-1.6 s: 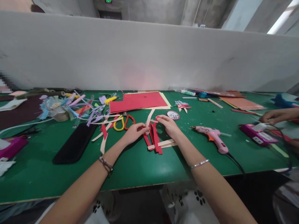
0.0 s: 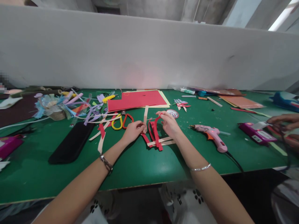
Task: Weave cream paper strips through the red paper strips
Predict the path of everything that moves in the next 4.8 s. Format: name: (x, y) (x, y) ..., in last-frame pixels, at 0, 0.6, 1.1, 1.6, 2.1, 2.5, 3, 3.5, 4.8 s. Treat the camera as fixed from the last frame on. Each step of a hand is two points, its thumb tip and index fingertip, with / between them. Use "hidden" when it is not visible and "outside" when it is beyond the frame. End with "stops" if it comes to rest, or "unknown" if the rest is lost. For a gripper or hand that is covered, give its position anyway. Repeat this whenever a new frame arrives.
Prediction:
folded cream paper strip: (145, 119) (147, 121) (152, 123) (153, 124) (151, 125) (152, 126) (153, 126) (154, 127) (155, 123)
left hand: (146, 125)/(145, 129) (148, 127)/(146, 131) (149, 129)/(149, 132) (149, 132)/(149, 134) (149, 134)/(150, 136) (148, 133)/(152, 134) (149, 133)/(153, 129) (149, 133)/(154, 128) (147, 129)/(153, 127)
right hand: (160, 115)/(161, 116) (159, 115)/(161, 116) (155, 118)/(156, 117) (155, 117)/(155, 118) (155, 117)/(155, 119) (154, 118)/(152, 121) (155, 117)/(152, 120) (153, 119)/(150, 120) (157, 123)/(153, 126)

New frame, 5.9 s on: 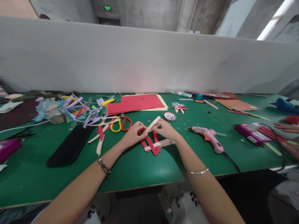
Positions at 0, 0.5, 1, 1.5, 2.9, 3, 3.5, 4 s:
right hand: (152, 128)/(149, 130) (151, 129)/(149, 130) (154, 128)/(154, 131) (153, 127)/(153, 132) (153, 136)/(155, 128) (153, 136)/(154, 129) (156, 134)/(154, 125) (155, 133)/(154, 125)

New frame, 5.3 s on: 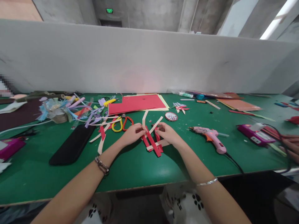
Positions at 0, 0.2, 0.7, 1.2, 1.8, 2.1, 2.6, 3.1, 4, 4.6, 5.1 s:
right hand: (156, 131)/(154, 126) (159, 137)/(156, 128) (159, 159)/(158, 147) (155, 157)/(155, 147) (153, 151)/(155, 145) (153, 152)/(156, 145) (154, 141)/(155, 141) (152, 143)/(153, 145) (155, 144)/(153, 144) (153, 141)/(154, 145) (153, 141)/(152, 144)

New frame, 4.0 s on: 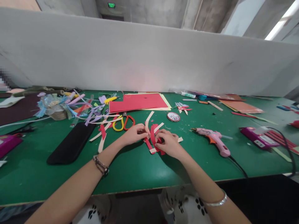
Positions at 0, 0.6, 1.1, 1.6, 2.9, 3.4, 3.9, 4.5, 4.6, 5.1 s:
folded cream paper strip: (147, 124) (146, 124) (151, 125) (154, 125) (153, 130) stops
left hand: (149, 134)/(148, 137) (150, 136)/(148, 136) (150, 136)/(149, 138) (149, 136)/(152, 138) (151, 137)/(154, 128) (151, 137)/(153, 132) (150, 137)/(153, 134) (151, 137)/(152, 130) (151, 137)/(152, 128) (152, 136)/(151, 122)
right hand: (157, 145)/(155, 145) (155, 141)/(156, 146) (155, 141)/(153, 145) (154, 141)/(152, 143) (154, 143)/(151, 140) stops

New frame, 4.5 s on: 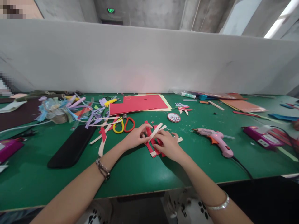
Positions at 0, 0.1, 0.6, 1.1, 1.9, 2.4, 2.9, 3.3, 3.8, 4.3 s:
left hand: (151, 139)/(152, 131) (151, 139)/(153, 130) (152, 138)/(151, 123) (152, 136)/(148, 115) (152, 138)/(152, 140) stops
right hand: (155, 144)/(151, 142) (155, 144)/(151, 142) (155, 144)/(152, 142) (154, 144)/(151, 142) (165, 131)/(159, 130) (161, 128)/(159, 128) (156, 128)/(152, 122) (156, 129)/(154, 119) (155, 137)/(156, 126) (155, 137)/(153, 126)

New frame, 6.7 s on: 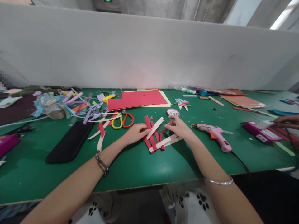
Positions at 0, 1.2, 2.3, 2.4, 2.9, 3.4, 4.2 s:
left hand: (151, 129)/(143, 135) (151, 134)/(151, 135) (149, 126)/(142, 134) (149, 126)/(142, 134) (152, 135)/(151, 136) (151, 135)/(150, 137) (152, 133)/(149, 137)

